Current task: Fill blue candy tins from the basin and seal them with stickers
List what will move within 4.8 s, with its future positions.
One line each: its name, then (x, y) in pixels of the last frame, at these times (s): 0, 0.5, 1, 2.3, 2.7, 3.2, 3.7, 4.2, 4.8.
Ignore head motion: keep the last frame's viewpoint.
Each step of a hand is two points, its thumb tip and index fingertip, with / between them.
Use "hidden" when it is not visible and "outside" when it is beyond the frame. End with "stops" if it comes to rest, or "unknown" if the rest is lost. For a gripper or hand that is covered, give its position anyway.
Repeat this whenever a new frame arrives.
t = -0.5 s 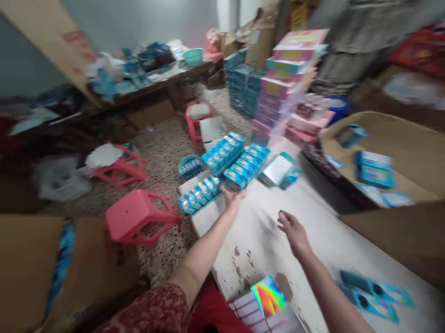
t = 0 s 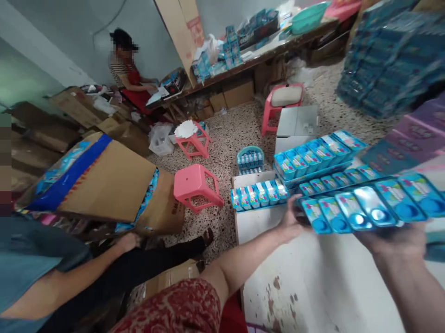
tray of six blue candy tins: (369, 205) (364, 327) outside outside stops
left hand: (322, 234)/(301, 195) (311, 280)/(336, 265) (341, 297)/(354, 289) (274, 330)/(273, 330) outside outside outside/(279, 331) outside/(279, 328) outside/(281, 329)

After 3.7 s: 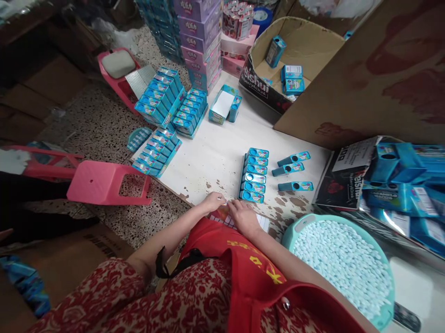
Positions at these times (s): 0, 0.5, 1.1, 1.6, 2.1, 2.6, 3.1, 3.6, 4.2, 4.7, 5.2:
small holographic sticker: hidden hidden hidden (222, 210) (227, 212) (248, 198) (252, 194) stops
left hand: (224, 201)/(223, 205) (225, 200)/(222, 204) (226, 199)/(222, 203) (225, 200)/(222, 203) (225, 197)/(224, 201) (243, 198)/(241, 199) (233, 193)/(238, 189) (224, 199)/(225, 197) (222, 199)/(220, 203) stops
right hand: (232, 211)/(228, 202) (230, 213)/(226, 202) (231, 214)/(227, 201) (230, 217)/(225, 203) (230, 215)/(232, 218) (252, 197)/(253, 200) (258, 193)/(265, 196) (258, 199)/(257, 196) (225, 212)/(222, 207) (224, 210)/(221, 205) (224, 210)/(222, 211)

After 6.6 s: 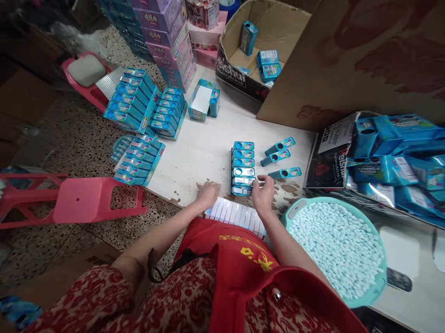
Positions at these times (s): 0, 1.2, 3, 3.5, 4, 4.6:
tray of six blue candy tins: (243, 167) (243, 167) (243, 167) (219, 169) (190, 169) (209, 170)
left hand: (220, 193)/(225, 190) (211, 197)/(211, 197) (234, 170)/(227, 177) (217, 168)/(216, 163) (188, 171)/(189, 168) (232, 203)/(233, 193)
right hand: (254, 178)/(257, 177) (212, 202)/(211, 202) (253, 167)/(254, 167) (228, 170)/(225, 166) unknown

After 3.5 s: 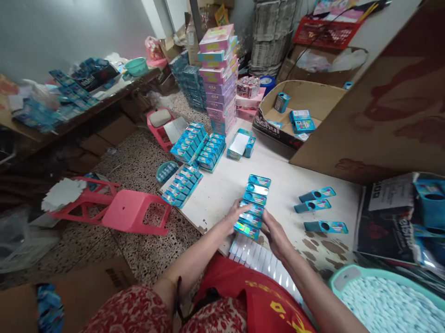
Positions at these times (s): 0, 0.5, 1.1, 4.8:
tray of six blue candy tins: (253, 206) (224, 201) (241, 204) (241, 204)
left hand: (252, 205)/(249, 200) (224, 202)/(223, 199) (265, 245)/(266, 234) unknown

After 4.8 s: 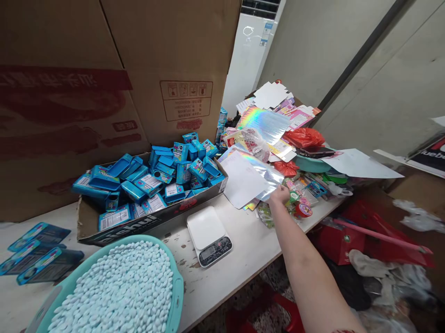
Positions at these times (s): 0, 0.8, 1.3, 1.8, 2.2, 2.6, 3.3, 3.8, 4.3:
full holographic sticker sheet: (259, 172) (364, 332) outside outside hidden hidden hidden hidden outside
right hand: (275, 183)/(276, 185) outside outside outside/(216, 287) outside unknown

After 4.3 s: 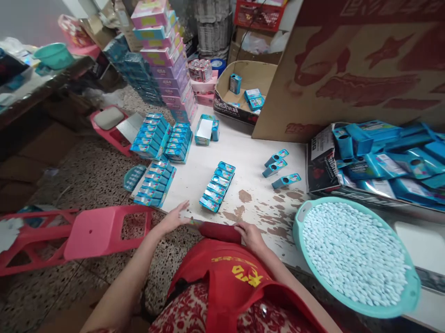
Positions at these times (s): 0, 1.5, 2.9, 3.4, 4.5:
small holographic sticker: hidden (238, 223) (227, 171) stops
left hand: (191, 221)/(193, 206) (235, 218)/(235, 221) (223, 171)/(223, 169) (215, 201)/(213, 203) (229, 214)/(229, 219)
right hand: (235, 228)/(231, 229) (241, 231)/(239, 230) (232, 171)/(236, 172) (248, 191)/(250, 192) (235, 227)/(231, 219)

